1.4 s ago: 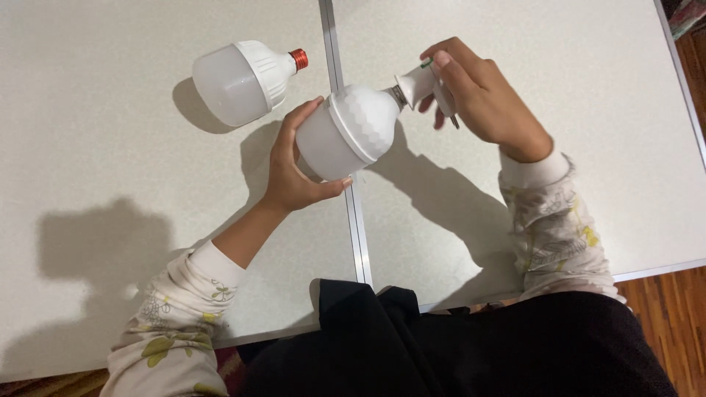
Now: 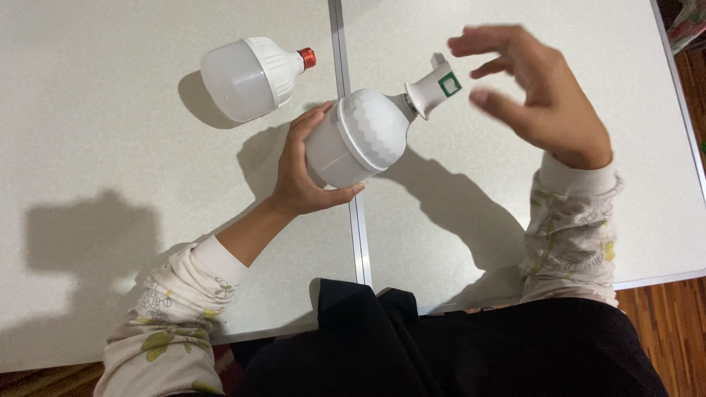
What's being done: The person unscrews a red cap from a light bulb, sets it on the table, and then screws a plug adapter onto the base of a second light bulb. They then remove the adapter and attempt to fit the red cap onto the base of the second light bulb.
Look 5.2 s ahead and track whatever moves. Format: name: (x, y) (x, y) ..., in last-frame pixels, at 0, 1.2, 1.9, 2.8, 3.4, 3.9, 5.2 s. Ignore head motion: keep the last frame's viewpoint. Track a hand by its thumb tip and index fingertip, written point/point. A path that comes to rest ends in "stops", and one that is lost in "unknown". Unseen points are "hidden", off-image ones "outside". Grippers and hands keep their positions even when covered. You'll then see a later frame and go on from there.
white faceted light bulb: (355, 138) (363, 141) (372, 150) (336, 147) (362, 143) (355, 141) (341, 138)
white plug adapter with green switch: (434, 88) (444, 103) (449, 115) (421, 111) (431, 100) (405, 109) (373, 138)
left hand: (360, 190)/(323, 119) (365, 188)/(330, 130) (366, 191)/(344, 147) (316, 175)/(320, 117) (366, 189)/(331, 126) (365, 191)/(322, 113) (359, 171)/(322, 115)
right hand: (470, 88)/(468, 42) (470, 62)/(446, 61) (452, 87)/(457, 51) (431, 120)/(420, 90) (437, 90)/(435, 95) (405, 131)/(414, 80) (373, 159)/(371, 130)

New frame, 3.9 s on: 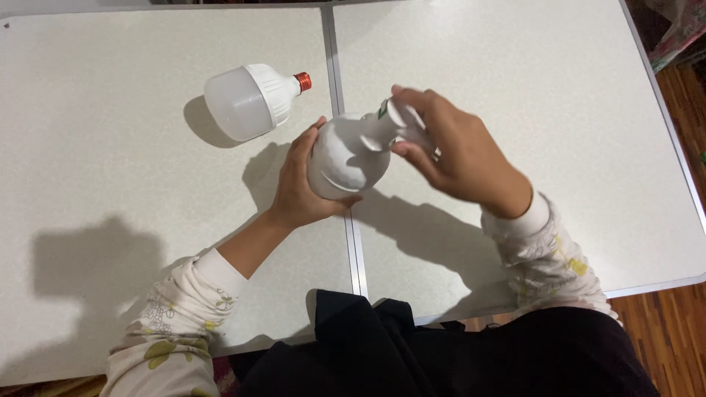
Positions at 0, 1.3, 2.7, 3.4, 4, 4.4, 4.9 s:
white plug adapter with green switch: (390, 125) (363, 153) (372, 156) (374, 157) (372, 157) (373, 157) (380, 157)
left hand: (361, 204)/(315, 132) (354, 185)/(316, 134) (356, 187)/(325, 137) (358, 187)/(328, 136) (356, 186)/(328, 138) (355, 182)/(328, 135) (361, 188)/(332, 136)
right hand: (392, 145)/(397, 98) (364, 173)/(360, 146) (376, 177)/(373, 154) (381, 180)/(373, 156) (380, 179)/(387, 158) (382, 178)/(377, 161) (366, 183)/(373, 138)

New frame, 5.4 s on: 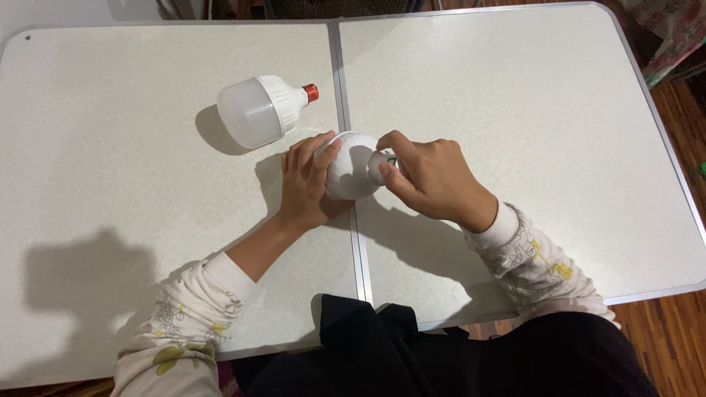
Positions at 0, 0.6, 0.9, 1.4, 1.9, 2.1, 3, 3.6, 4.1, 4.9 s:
white faceted light bulb: (351, 165) (351, 165) (351, 165) (351, 165) (352, 164) (352, 164) (351, 160) (356, 160) (358, 155) (350, 148)
white plug adapter with green switch: (383, 165) (384, 167) (384, 168) (384, 169) (386, 169) (385, 171) (384, 167) (406, 150) (420, 133) (408, 137)
left hand: (361, 197)/(338, 142) (361, 196)/(338, 143) (360, 194)/(338, 143) (360, 194)/(341, 145) (362, 196)/(340, 145) (362, 193)/(339, 143) (361, 192)/(319, 131) (367, 205)/(329, 131) (366, 200)/(325, 135) (355, 187)/(312, 124)
right hand: (384, 164)/(382, 150) (387, 167)/(385, 139) (388, 169)/(385, 151) (391, 166)/(381, 148) (394, 176)/(384, 130) (386, 179)/(383, 136) (390, 163)/(382, 151) (418, 135)/(399, 138) (429, 105)/(404, 133) (412, 118)/(389, 135)

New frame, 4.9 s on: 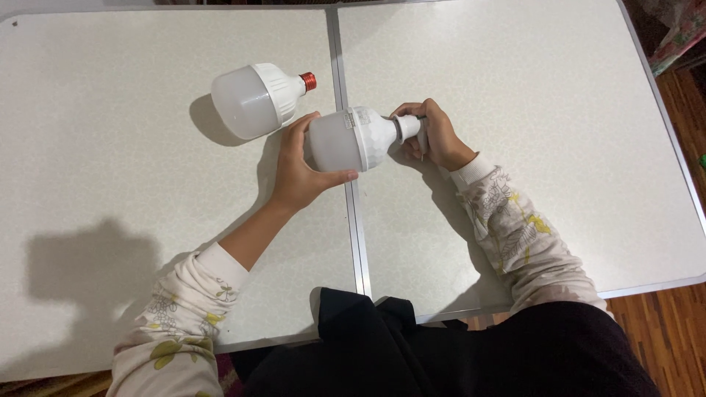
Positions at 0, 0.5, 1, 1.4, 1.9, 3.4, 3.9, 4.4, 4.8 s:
white faceted light bulb: (352, 139) (350, 136) (346, 134) (348, 135) (348, 133) (409, 43) (427, 49) (421, 51) (414, 52)
white plug adapter with green switch: (411, 128) (411, 127) (407, 127) (408, 126) (408, 125) (429, 88) (419, 94) (414, 95) (412, 96)
left hand: (357, 178)/(314, 114) (356, 174)/(309, 110) (351, 169)/(308, 104) (353, 169)/(297, 102) (351, 166)/(307, 107) (341, 156)/(296, 104) stops
right hand: (416, 108)/(392, 125) (415, 106)/(390, 123) (414, 106)/(386, 124) (415, 105)/(387, 124) (417, 103)/(389, 124) (451, 78)/(420, 77) (434, 75)/(416, 77) (424, 79)/(440, 61) (424, 79)/(435, 61)

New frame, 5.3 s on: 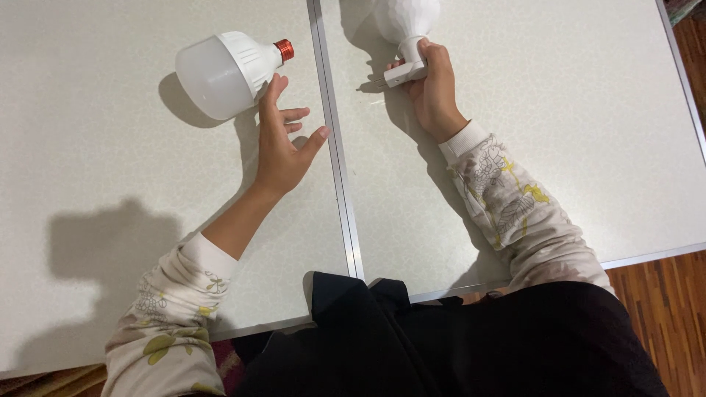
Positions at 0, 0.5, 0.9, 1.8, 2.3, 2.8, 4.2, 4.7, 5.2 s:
white faceted light bulb: (405, 13) (398, 14) (389, 19) (383, 20) (378, 24) (372, 16) (372, 14) (378, 15) (379, 15)
white plug adapter with green switch: (410, 63) (407, 64) (402, 70) (396, 79) (397, 79) (401, 67) (400, 79) stops
right hand: (425, 44)/(414, 47) (423, 44)/(401, 49) (416, 49)/(420, 26) (409, 58)/(406, 52) (418, 53)/(405, 54) (416, 49)/(391, 52) (418, 70)/(388, 60) (422, 72)/(393, 65) (428, 72)/(401, 63)

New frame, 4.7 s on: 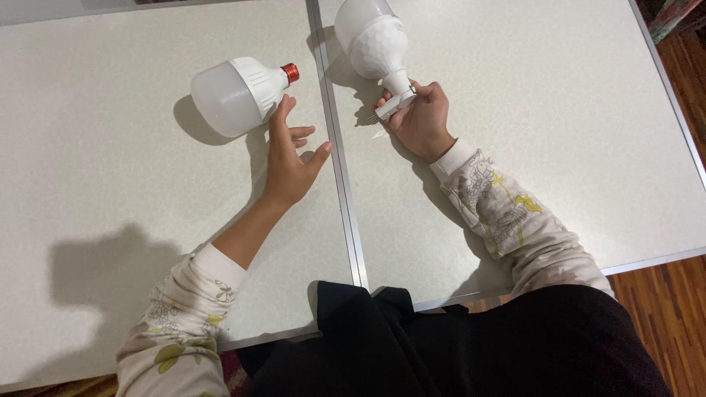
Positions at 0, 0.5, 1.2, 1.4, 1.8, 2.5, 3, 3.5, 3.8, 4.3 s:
right hand: (416, 86)/(388, 80) (421, 85)/(395, 78) (415, 86)/(390, 79) (415, 87)/(388, 82) (415, 89)/(387, 82) (412, 87)/(388, 78) (413, 87)/(388, 80) (420, 67)/(388, 84) (413, 69)/(386, 83) (420, 75)/(387, 83)

